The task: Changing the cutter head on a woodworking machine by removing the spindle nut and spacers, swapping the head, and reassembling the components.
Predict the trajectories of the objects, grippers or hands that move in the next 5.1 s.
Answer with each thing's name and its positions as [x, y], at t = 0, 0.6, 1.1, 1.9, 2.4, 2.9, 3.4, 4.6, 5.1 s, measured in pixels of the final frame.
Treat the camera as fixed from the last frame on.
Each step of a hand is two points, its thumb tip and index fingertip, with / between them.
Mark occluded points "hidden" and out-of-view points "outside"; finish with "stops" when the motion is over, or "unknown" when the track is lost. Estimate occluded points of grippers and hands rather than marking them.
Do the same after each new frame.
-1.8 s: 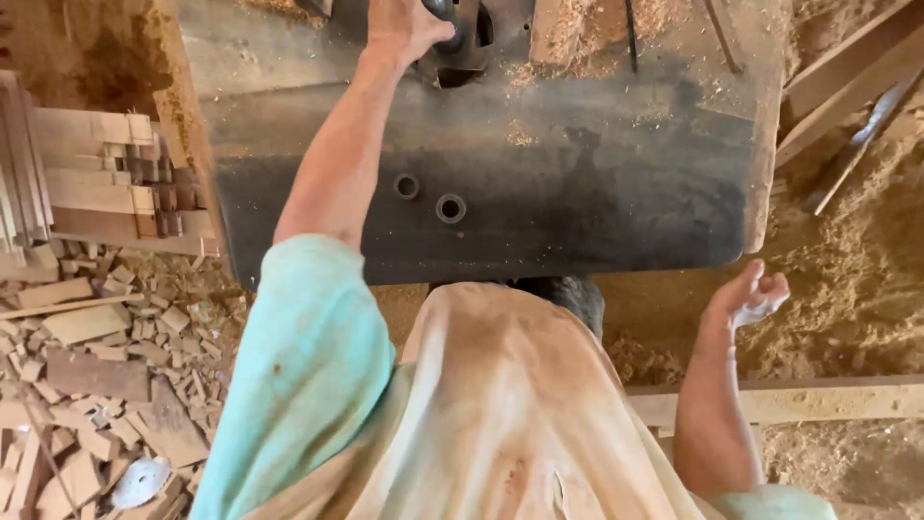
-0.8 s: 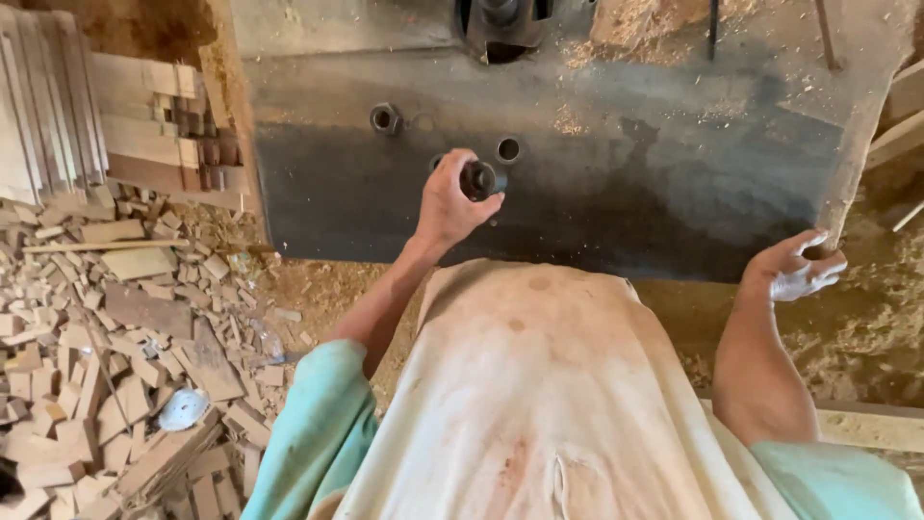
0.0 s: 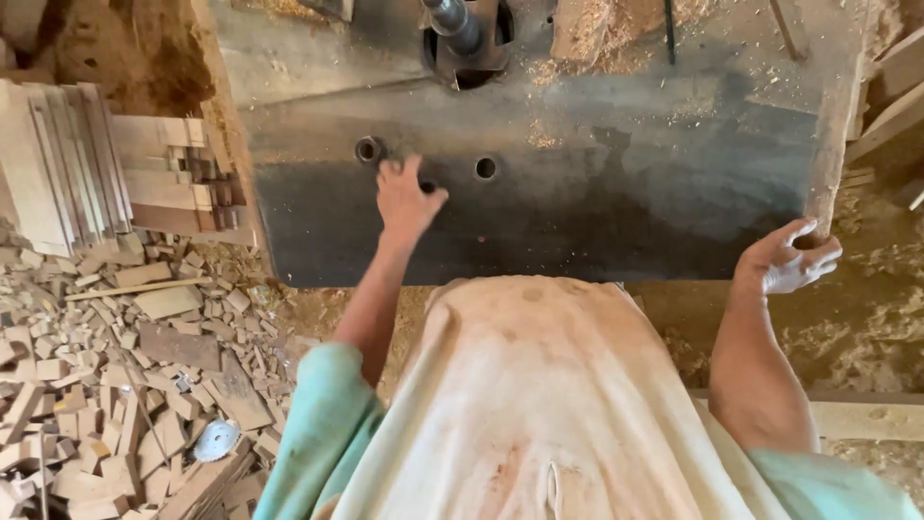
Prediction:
hex spindle nut: [368, 149] [368, 149] [368, 149] [368, 149] [368, 149] [368, 149] [393, 120] [413, 146] [413, 146]
steel spacer ring: [487, 169] [487, 169] [452, 47] [482, 203] stops
thin steel spacer ring: [427, 188] [449, 165] [448, 165] [448, 165] [440, 115] [419, 28] hidden hidden hidden
left hand: [444, 185]/[421, 156] [460, 183]/[456, 139] [464, 79]/[456, 28] [490, 213]/[480, 183] [459, 121]/[438, 95] [444, 74]/outside [413, 123]/[389, 101] [445, 78]/[393, 13] unknown

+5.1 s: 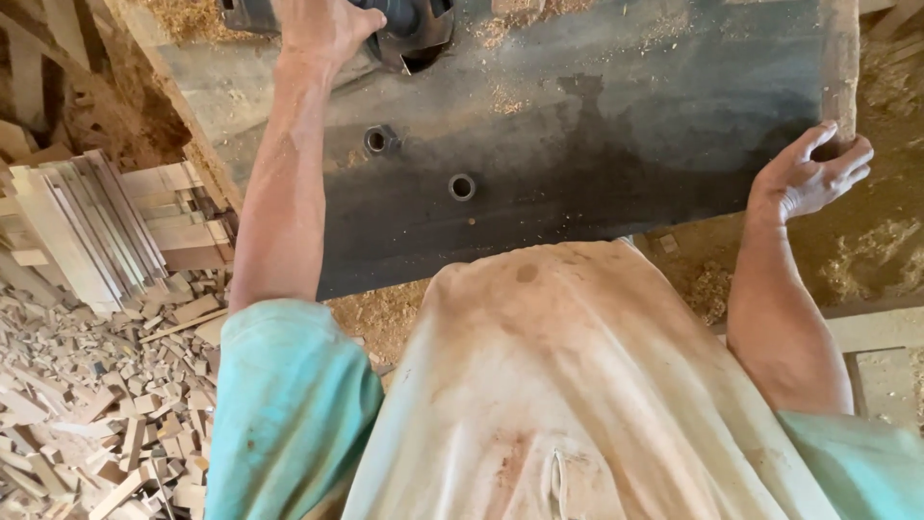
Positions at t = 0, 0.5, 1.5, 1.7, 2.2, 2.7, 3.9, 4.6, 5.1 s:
hex spindle nut: [378, 140] [378, 140] [378, 140] [378, 140] [378, 140] [378, 140] [378, 140] [345, 36] [308, 15]
steel spacer ring: [461, 188] [461, 188] [461, 188] [461, 188] [463, 189] [459, 191] [358, 13] hidden hidden
thin steel spacer ring: hidden [330, 27] [464, 115] [484, 128] [486, 135] stops

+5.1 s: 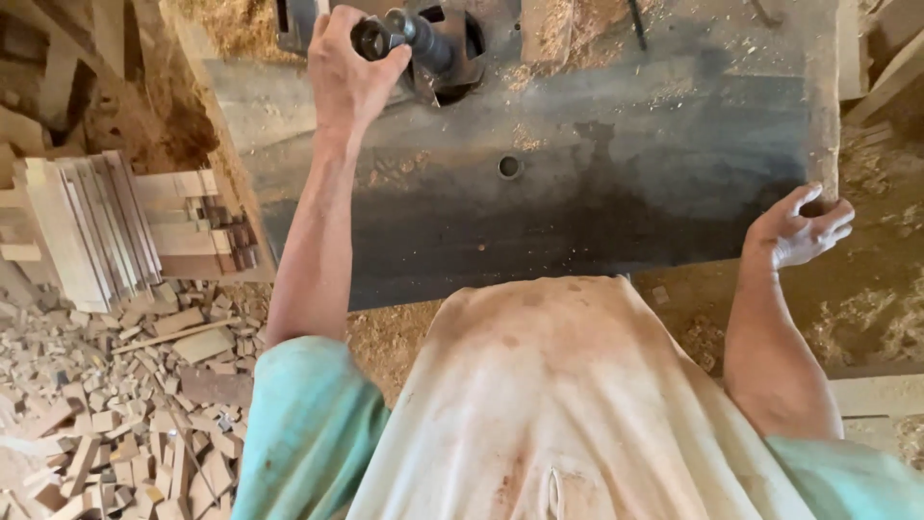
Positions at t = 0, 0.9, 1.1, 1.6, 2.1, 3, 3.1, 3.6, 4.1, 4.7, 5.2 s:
hex spindle nut: [371, 39] [361, 181] [365, 259] [365, 47] [397, 9] [387, 6] [383, 13] [398, 20] [388, 10] [391, 23] [389, 21]
left hand: [409, 46]/[384, 17] [344, 190]/[350, 174] [356, 263]/[358, 249] [396, 64]/[360, 22] [416, 19]/outside [394, 24]/outside [394, 36]/[390, 1] [407, 35]/outside [423, 16]/outside [397, 118]/[357, 77] [432, 43]/[400, 7]

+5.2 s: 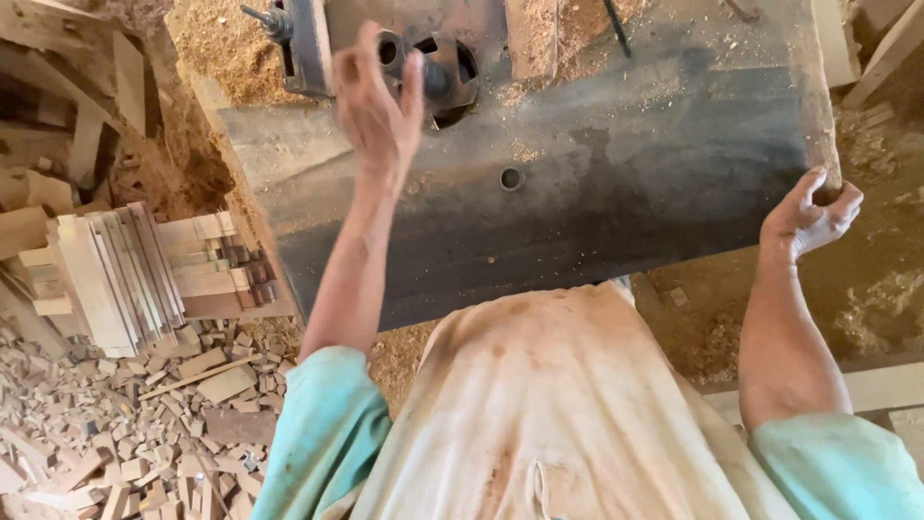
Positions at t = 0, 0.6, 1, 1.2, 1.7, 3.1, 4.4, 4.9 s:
hex spindle nut: [387, 52] [399, 58] [389, 51] [395, 54] [412, 55] [393, 38] [378, 51] [394, 50]
left hand: [429, 67]/[397, 38] [414, 58]/[407, 37] [415, 66]/[401, 33] [413, 72]/[411, 28] [409, 73]/[419, 42] [375, 260]/[347, 275] [404, 118]/[361, 128] [445, 45]/[404, 25]
right hand: [824, 171]/[831, 186] [824, 172]/[831, 185] [820, 171]/[830, 184] [821, 173]/[832, 185] [831, 164]/[832, 185] [411, 56]/[393, 16] [588, 36]/[592, 41] [811, 163]/[859, 178]

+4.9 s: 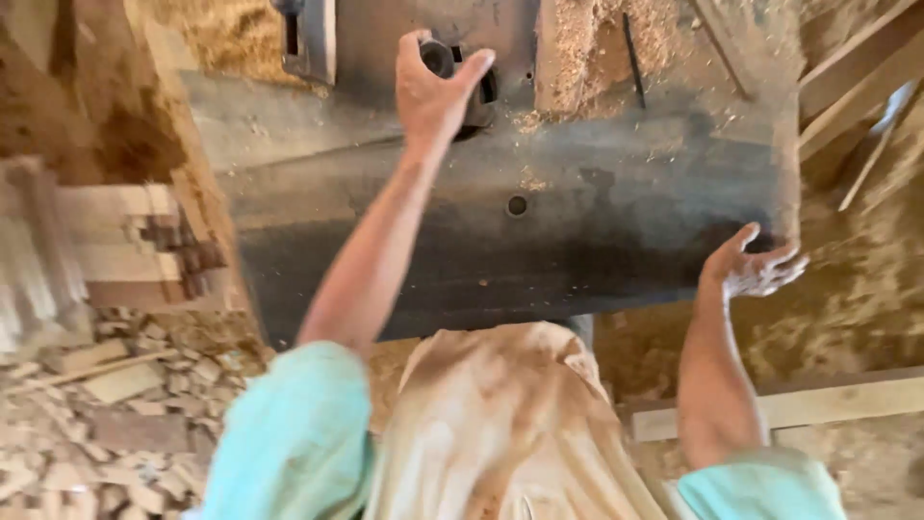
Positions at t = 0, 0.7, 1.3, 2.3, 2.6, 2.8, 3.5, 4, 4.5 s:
hex spindle nut: [435, 59] [452, 68] [446, 49] [442, 63] [458, 50] [442, 54] [448, 54] [446, 55] [445, 45]
left hand: [486, 65]/[443, 34] [458, 85]/[478, 46] [486, 68]/[447, 12] [477, 49]/[437, 28] [471, 83]/[472, 47] [473, 49]/[435, 34] [467, 86]/[463, 49] [468, 82]/[463, 46] [467, 72]/[456, 37]
right hand: [765, 228]/[800, 246] [748, 227]/[783, 242] [754, 233]/[790, 249] [750, 240]/[785, 256] [759, 234]/[798, 253] [755, 238]/[794, 249] [757, 232]/[799, 245] stops

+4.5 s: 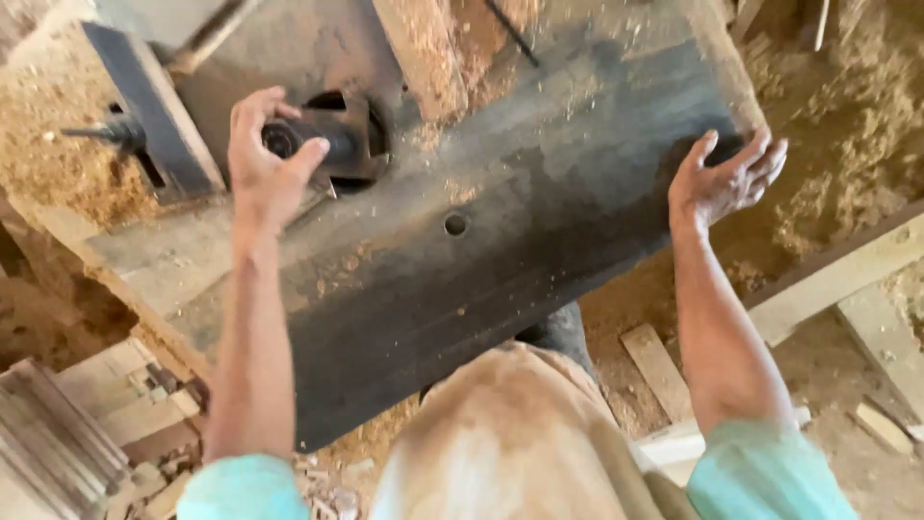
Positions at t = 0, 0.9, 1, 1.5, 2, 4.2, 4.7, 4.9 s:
hex spindle nut: [279, 140] [277, 154] [279, 150] [282, 159] [280, 148] hidden [322, 137] [322, 137]
left hand: [323, 148]/[291, 121] [307, 138]/[281, 134] [320, 158]/[295, 143] [319, 144]/[293, 134] [313, 130]/[280, 130] unknown
right hand: [715, 137]/[764, 131] [702, 146]/[754, 141] [705, 146]/[757, 141] [706, 146]/[758, 141] [705, 144]/[754, 139] [848, 85]/[834, 95] [789, 191]/[778, 196] [798, 166]/[786, 170]

